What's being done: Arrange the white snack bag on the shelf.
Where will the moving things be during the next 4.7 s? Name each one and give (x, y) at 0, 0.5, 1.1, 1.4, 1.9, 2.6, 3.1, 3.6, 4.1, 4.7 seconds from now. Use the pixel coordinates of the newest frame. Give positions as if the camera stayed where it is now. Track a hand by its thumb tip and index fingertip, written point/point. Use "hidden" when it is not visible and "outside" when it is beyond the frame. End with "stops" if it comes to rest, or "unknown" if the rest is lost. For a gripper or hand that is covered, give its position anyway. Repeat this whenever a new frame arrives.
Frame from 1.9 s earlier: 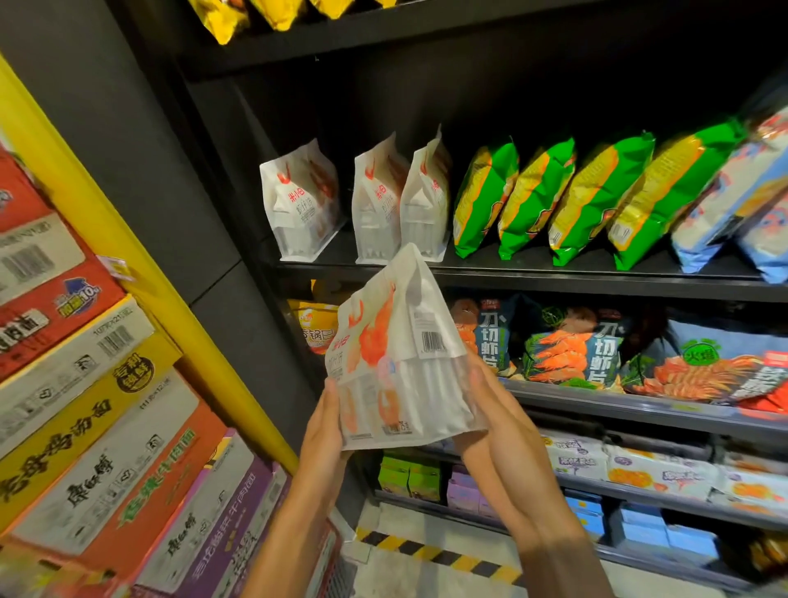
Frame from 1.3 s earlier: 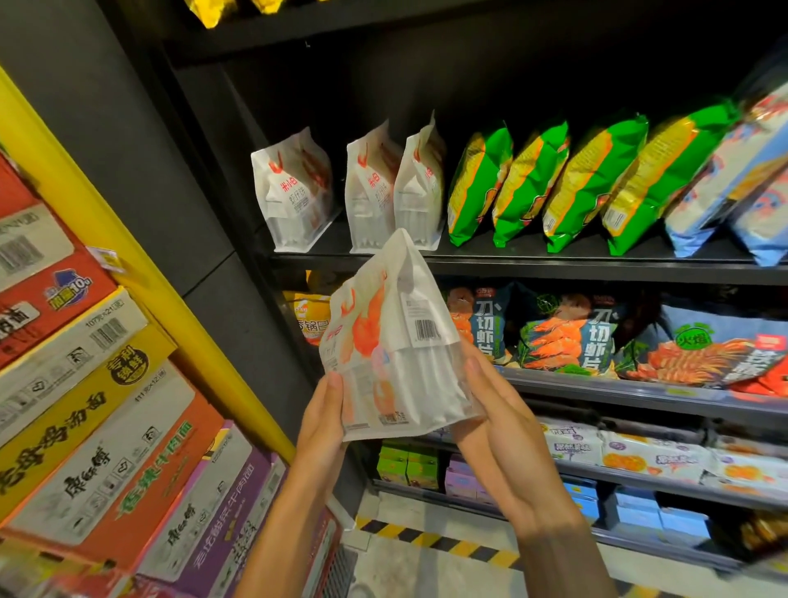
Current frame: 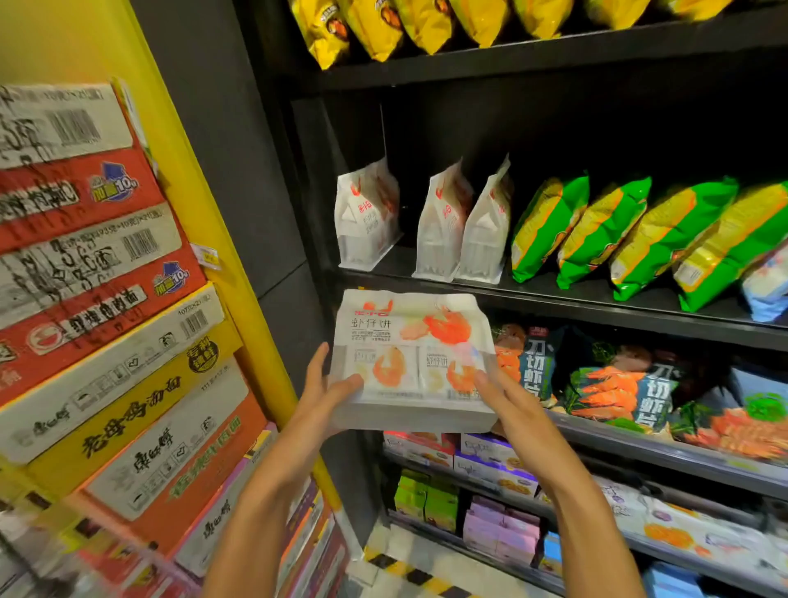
white shrimp snack bag: (411, 358) (326, 270) (356, 205) (376, 226) (384, 224) (393, 207) (399, 214) stops
white shrimp snack bag: (368, 216) (368, 216) (368, 216) (368, 216) (368, 216) (366, 206) (367, 212) (325, 248) (329, 318) (376, 358)
left hand: (363, 377)/(339, 339) (287, 318)/(287, 291) (349, 257)/(315, 209) (366, 268)/(341, 221) (358, 266)/(350, 230) (367, 230)/(358, 194) (361, 238)/(338, 206) (294, 251)/(268, 219) (256, 302)/(214, 274) (310, 310)/(314, 309)
right hand: (478, 372)/(479, 346) (390, 269)/(390, 251) (316, 239)/(351, 167) (345, 244)/(371, 192) (378, 240)/(370, 184) (360, 228)/(377, 193) (369, 235)/(380, 195) (357, 241)/(371, 197) (364, 272)/(359, 268) (423, 308)/(415, 301)

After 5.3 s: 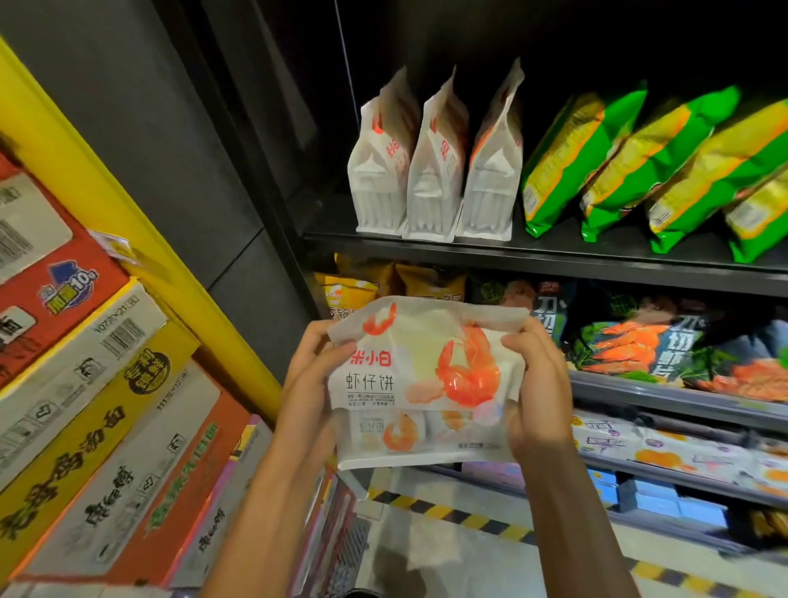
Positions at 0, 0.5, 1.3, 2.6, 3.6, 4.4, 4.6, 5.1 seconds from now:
white shrimp snack bag: (425, 382) (417, 396) (408, 358) (375, 329) (355, 314) (371, 329) (396, 352) (375, 322)
left hand: (360, 348)/(356, 337) (346, 367)/(320, 372) (336, 344)/(334, 322) (379, 393)/(326, 263) (303, 335)/(331, 329) (313, 348)/(342, 338) (322, 356)/(343, 338) (299, 356)/(296, 316)
right hand: (500, 343)/(488, 323) (488, 347)/(487, 348) (453, 354)/(462, 308) (433, 326)/(417, 322) (403, 329)/(403, 278) (421, 328)/(428, 286) (470, 315)/(446, 309) (467, 316)/(446, 290)

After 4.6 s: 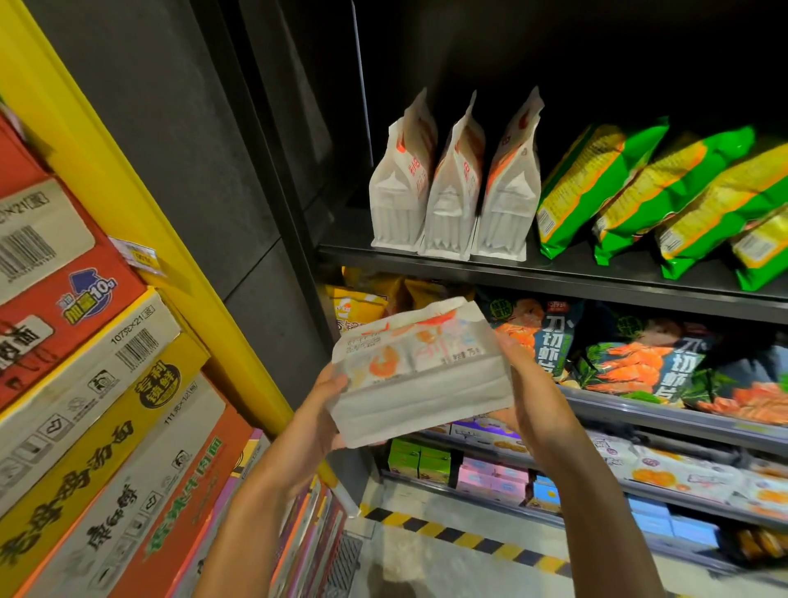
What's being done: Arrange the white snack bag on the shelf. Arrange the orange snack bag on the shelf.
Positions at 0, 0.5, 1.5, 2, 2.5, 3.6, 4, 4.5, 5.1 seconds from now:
white shrimp snack bag: (419, 370) (400, 340) (323, 174) (360, 190) (365, 181) (370, 176) stops
left hand: (346, 373)/(363, 354) (326, 373)/(318, 332) (330, 246)/(259, 201) (356, 238)/(304, 186) (364, 210)/(301, 152) (385, 249)/(382, 195) (386, 256)/(383, 206) (513, 195)/(530, 155) outside
right hand: (499, 336)/(469, 328) (494, 337)/(471, 309) (276, 244)/(317, 136) (332, 211)/(350, 161) (362, 214)/(377, 154) (401, 254)/(424, 193) (414, 259)/(420, 205) (620, 207)/(604, 177) outside

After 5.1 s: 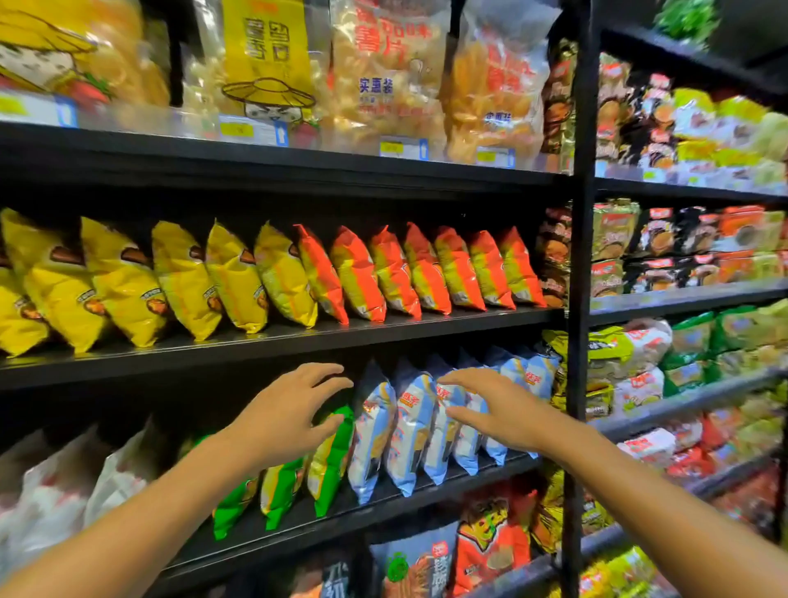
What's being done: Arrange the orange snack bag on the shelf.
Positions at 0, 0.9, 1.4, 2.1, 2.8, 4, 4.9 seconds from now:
orange fries snack bag: (522, 269) (522, 269) (519, 257) (535, 252) (535, 320) (593, 461) (586, 476)
left hand: (343, 417)/(349, 385) (488, 316)/(486, 299) (500, 288)/(504, 264) (519, 287)/(513, 260) (535, 325)/(523, 312) (586, 455)/(562, 433) (567, 460)/(564, 453)
right hand: (448, 409)/(439, 379) (531, 304)/(534, 271) (518, 275)/(537, 243) (538, 273)/(559, 245) (565, 347)/(570, 316) (606, 445)/(603, 432) (600, 466)/(592, 454)

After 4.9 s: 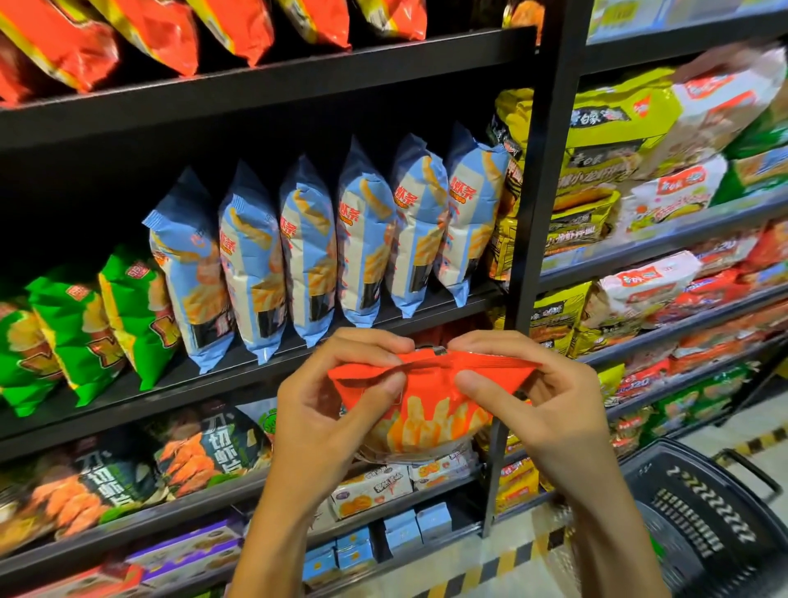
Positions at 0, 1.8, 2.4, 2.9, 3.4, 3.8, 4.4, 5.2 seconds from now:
orange fries snack bag: (425, 401) (455, 391) (443, 379) (386, 361) (450, 368) (503, 402) (545, 437) (500, 430)
left hand: (395, 372)/(393, 359) (362, 378)/(422, 350) (417, 404)/(400, 345) (347, 371)/(362, 356) (421, 414)/(395, 334) (449, 410)/(455, 355) (511, 497)/(502, 385) (413, 396)/(467, 379)
right hand: (465, 379)/(462, 354) (499, 356)/(468, 356) (480, 358)/(487, 337) (484, 366)/(408, 353) (484, 401)/(490, 355) (537, 478)/(536, 384) (562, 406)/(561, 394) (573, 389)/(535, 402)

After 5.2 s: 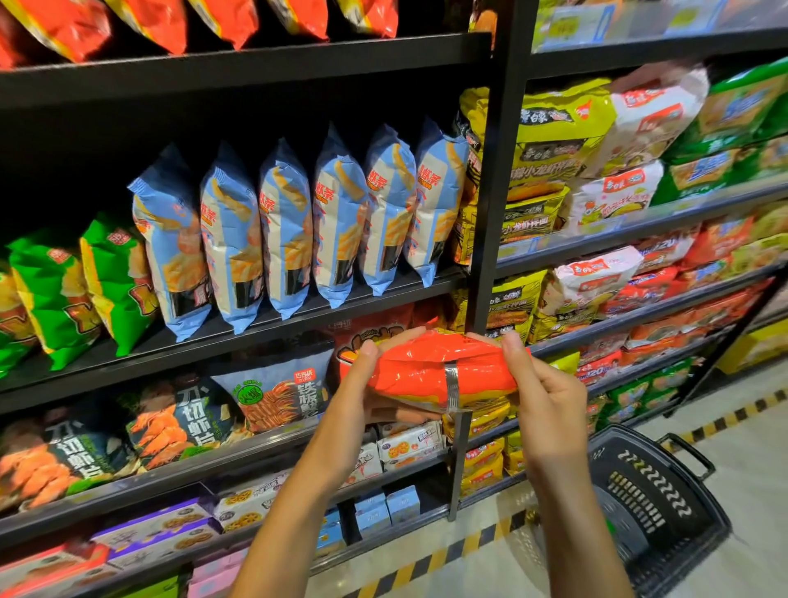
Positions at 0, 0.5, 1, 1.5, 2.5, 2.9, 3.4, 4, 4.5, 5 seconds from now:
orange fries snack bag: (443, 370) (417, 313) (335, 151) outside outside outside outside stops
orange fries snack bag: (369, 15) (369, 15) (369, 15) (369, 15) (369, 15) (369, 15) (369, 15) outside outside (404, 71)
left hand: (372, 344)/(421, 334) (402, 351)/(425, 309) (276, 177)/(295, 136) outside (359, 20)/outside (362, 29)/(356, 13) (357, 26)/(353, 5) (306, 24)/outside outside (415, 130)/(411, 106)
right hand: (506, 338)/(474, 349) (477, 326)/(477, 283) (383, 207)/(414, 122) outside outside outside outside outside outside (471, 144)/(537, 59)

